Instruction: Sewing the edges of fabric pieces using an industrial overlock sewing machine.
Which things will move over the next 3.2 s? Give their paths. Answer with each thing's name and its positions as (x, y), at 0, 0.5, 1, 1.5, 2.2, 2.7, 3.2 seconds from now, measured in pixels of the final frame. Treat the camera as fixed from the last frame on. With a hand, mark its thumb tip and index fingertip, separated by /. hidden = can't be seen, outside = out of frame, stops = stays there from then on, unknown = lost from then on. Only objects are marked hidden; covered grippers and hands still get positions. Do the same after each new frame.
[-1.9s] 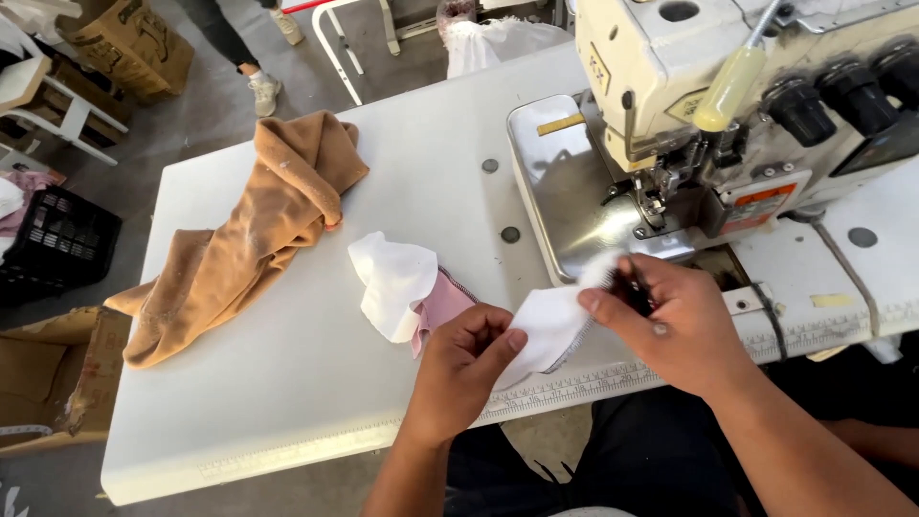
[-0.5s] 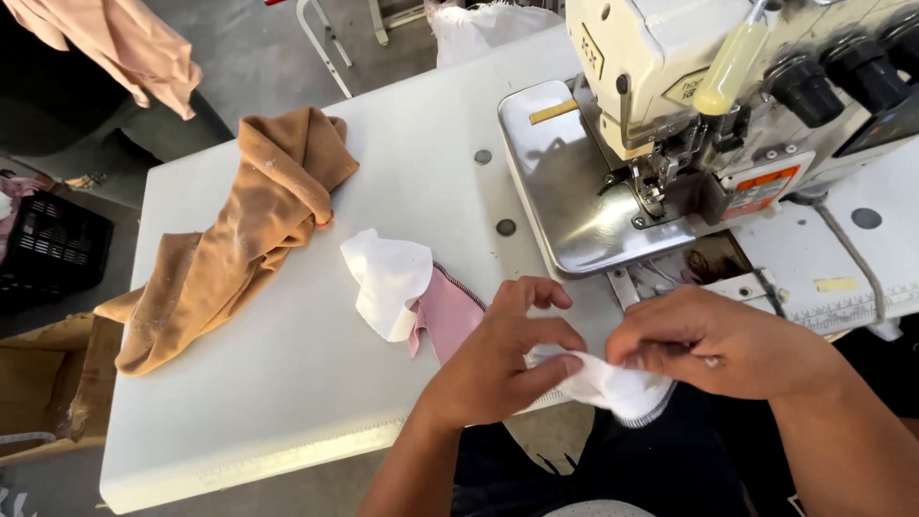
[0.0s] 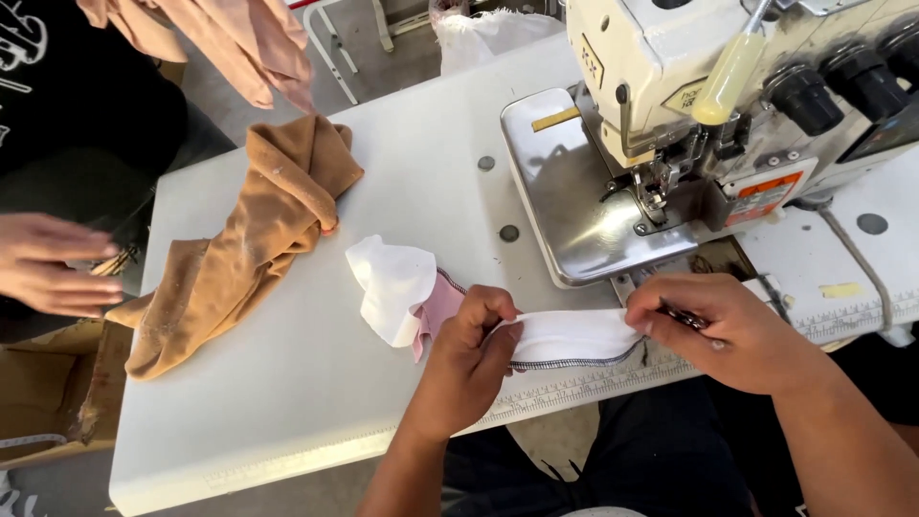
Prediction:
white fabric strip with stitched edge: (572, 337) (588, 342) (563, 333) (539, 341) (371, 408) (350, 356) (338, 325)
small bright pink fabric scrap: (439, 307) (439, 307) (439, 307) (439, 307) (439, 307) (414, 297) (390, 287)
dark red thread snips: (684, 317) (701, 323) (679, 320) (638, 337) (532, 342) (503, 290) (502, 276)
pile of dusty pink fabric pieces: (230, 36) (230, 36) (230, 36) (230, 36) (230, 36) (396, 268) (386, 197)
left hand: (510, 328)/(508, 327) (510, 330)/(508, 323) (507, 362)/(512, 342) (487, 367)/(473, 336) (362, 416)/(372, 384) (407, 365)/(385, 329) (326, 259)/(321, 254)
right hand: (642, 318)/(628, 332) (657, 323)/(648, 339) (630, 344)/(621, 319) (605, 342)/(602, 336) (510, 361)/(507, 339) (487, 300)/(487, 288) (466, 270)/(472, 259)

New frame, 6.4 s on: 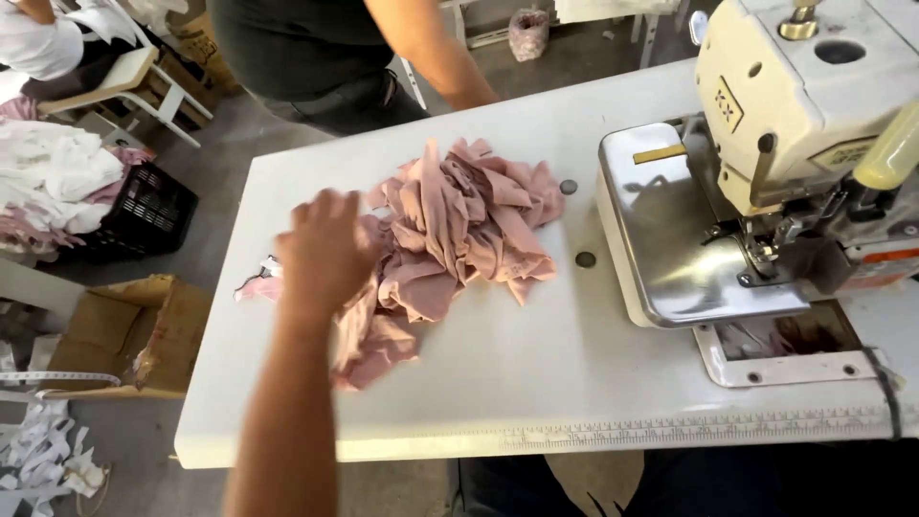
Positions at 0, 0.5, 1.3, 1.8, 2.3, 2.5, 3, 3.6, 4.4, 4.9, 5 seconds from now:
pile of dusty pink fabric pieces: (438, 244) (436, 214) (457, 290) stops
dusty pink curved fabric panel: hidden hidden (367, 248) (549, 147) (388, 225) (377, 229) (516, 339) (754, 399) (694, 373) (710, 356) (725, 347)
left hand: (364, 237)/(355, 200) (407, 94)/(418, 94) (256, 64)/(254, 106) (498, 94)/(485, 117) (348, 132)/(360, 119) (362, 147)/(363, 134) (427, 220)/(444, 205) (690, 396)/(662, 398) (509, 350)/(506, 363) (479, 256)/(472, 252) (482, 263)/(502, 256)

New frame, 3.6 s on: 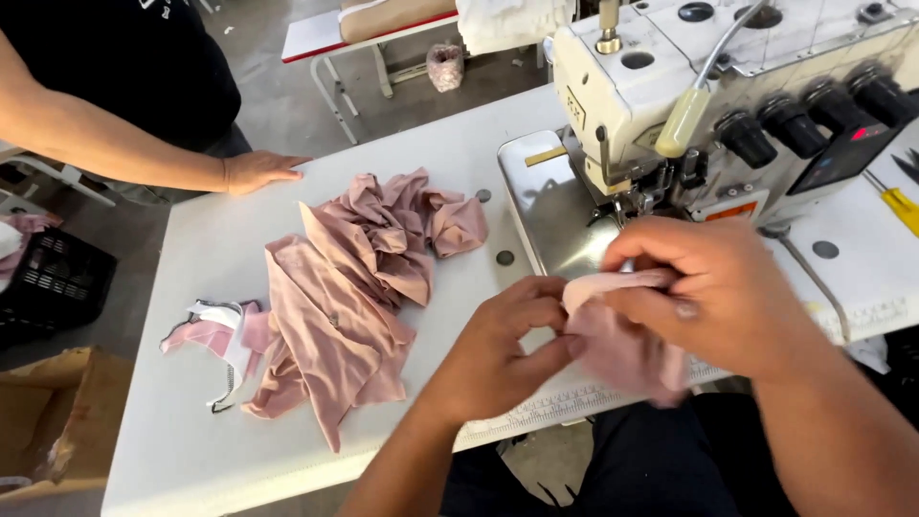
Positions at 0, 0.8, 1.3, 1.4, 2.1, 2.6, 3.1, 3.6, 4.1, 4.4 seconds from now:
dusty pink curved fabric panel: (625, 333) (592, 329) (607, 315) (619, 306) (615, 305) (497, 328) (582, 342) (594, 335) (620, 337) (627, 331)
left hand: (580, 342)/(560, 349) (441, 342)/(440, 355) (400, 259)/(390, 255) (405, 265)/(420, 255) (413, 297)/(414, 259) (347, 261)/(347, 253) (589, 239)/(594, 246) (593, 246)/(597, 244) (585, 258)/(606, 256) (616, 255)/(608, 224)
right hand: (601, 294)/(607, 289) (748, 191)/(764, 183) (857, 235)/(871, 220) (852, 225)/(871, 218) (812, 291)/(845, 234) (734, 398)/(737, 380) (603, 331)/(595, 333) (634, 340)/(622, 337) (651, 361)/(635, 359) (654, 330)/(653, 337)

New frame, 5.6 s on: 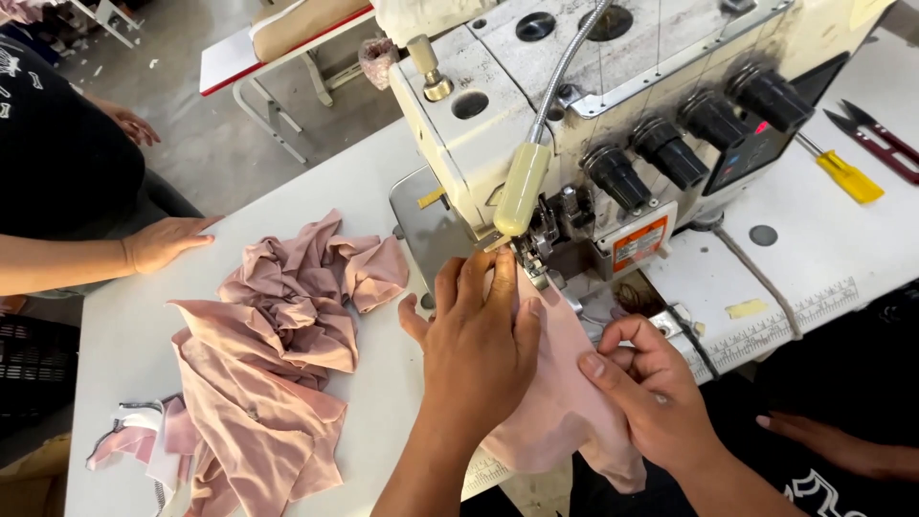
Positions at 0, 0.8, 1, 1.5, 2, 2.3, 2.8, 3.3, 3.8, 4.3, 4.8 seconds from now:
dusty pink curved fabric panel: (557, 381) (523, 365) (523, 370) (513, 375) (484, 302) (472, 286) (451, 252) (443, 229) (455, 194) (411, 365) (544, 370)
left hand: (529, 302)/(509, 258) (481, 387)/(450, 352) (474, 388)/(469, 384) (458, 386)/(454, 389) (585, 419)/(539, 356) (607, 409)/(567, 350) (541, 324)/(501, 266) (510, 271)/(469, 204) (471, 189)/(434, 146) (519, 389)/(519, 398) (587, 413)/(559, 389)
right hand: (588, 356)/(601, 361) (590, 385)/(570, 392) (592, 394)/(579, 392) (597, 416)/(593, 421) (574, 375)/(565, 376) (573, 366)/(564, 371) (570, 339)/(584, 337) (554, 314)/(589, 315) (568, 336)/(580, 340) (587, 353)/(541, 345) (606, 265)/(613, 290)

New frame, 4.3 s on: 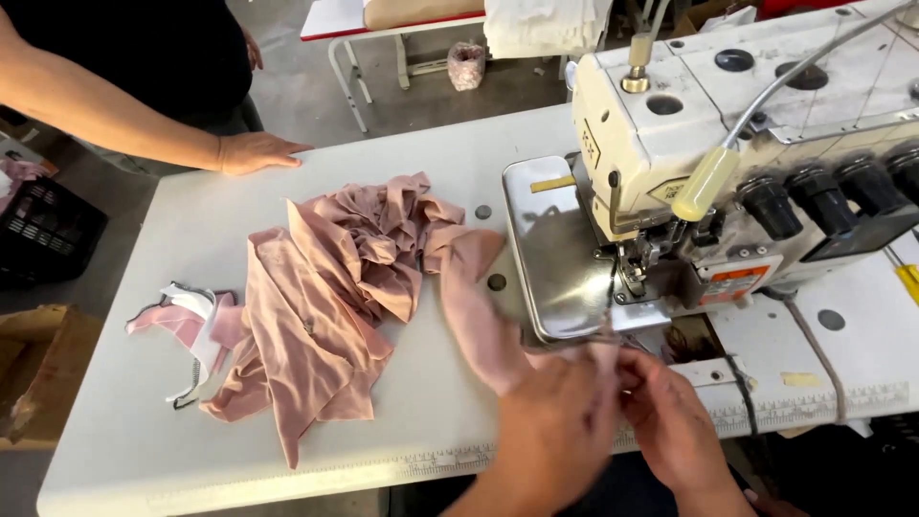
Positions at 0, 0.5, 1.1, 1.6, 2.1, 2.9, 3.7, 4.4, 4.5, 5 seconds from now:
dusty pink curved fabric panel: (488, 330) (614, 373) (652, 393) (664, 426) (654, 423) (516, 400) (533, 463) (568, 382) (576, 376) (583, 382)
left hand: (607, 376)/(600, 386) (668, 416)/(642, 388) (628, 392)/(627, 360) (607, 392)/(598, 412) (501, 419)/(474, 422) (334, 438)/(336, 432) (309, 356)/(306, 355) (491, 252)/(495, 251) (531, 254)/(534, 258) (584, 258)/(587, 262)
right hand: (658, 370)/(605, 354) (692, 299)/(693, 322) (732, 333)/(716, 351) (796, 362)/(804, 380) (813, 347)/(838, 371) (731, 404)/(725, 383) (791, 382)/(803, 382) (712, 487)/(710, 483) (707, 449)/(701, 422) (625, 417)/(611, 422)

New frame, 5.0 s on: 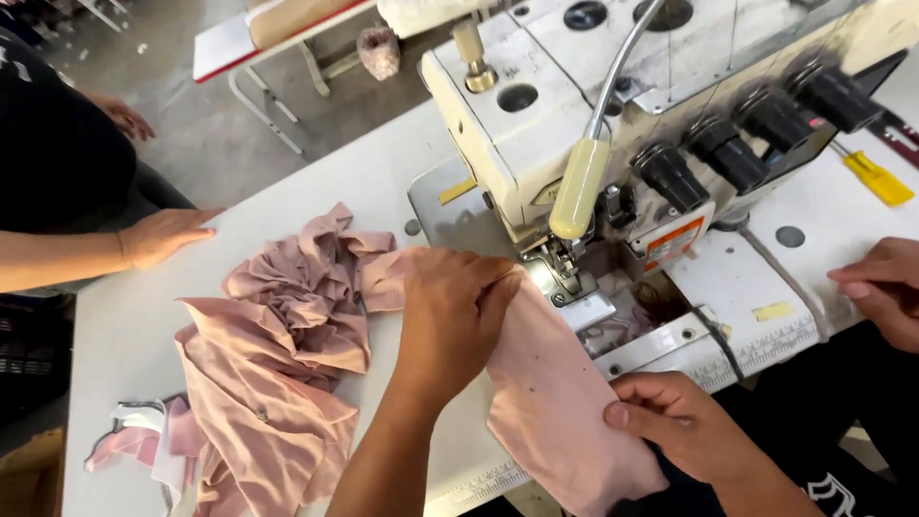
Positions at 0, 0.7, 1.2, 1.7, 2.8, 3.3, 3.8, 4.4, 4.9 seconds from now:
dusty pink curved fabric panel: (553, 395) (600, 401) (607, 406) (602, 399) (582, 359) (560, 335) (558, 380) (559, 349) (497, 298)
left hand: (509, 276)/(516, 276) (567, 340)/(535, 289) (586, 328)/(548, 283) (590, 348)/(546, 296) (603, 383)/(549, 321) (626, 415)/(572, 351) (568, 449)/(491, 430) (591, 385)/(529, 318) (647, 427)/(597, 364)
right hand: (612, 408)/(600, 415) (661, 468)/(662, 475) (649, 437)/(657, 444) (640, 429)/(629, 431) (623, 427)/(613, 426) (630, 439)/(619, 433) (636, 443)/(619, 436) (618, 418)/(606, 413) (600, 377)/(591, 367)

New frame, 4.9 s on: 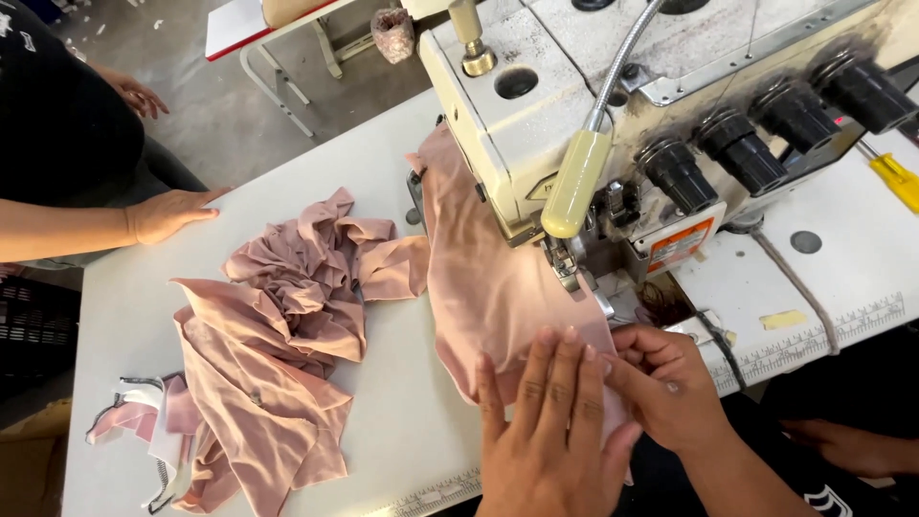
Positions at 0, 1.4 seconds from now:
dusty pink curved fabric panel: (495, 280) (469, 208)
left hand: (641, 417)/(594, 351) (553, 273)/(501, 198)
right hand: (598, 365)/(589, 355) (594, 311)/(631, 319)

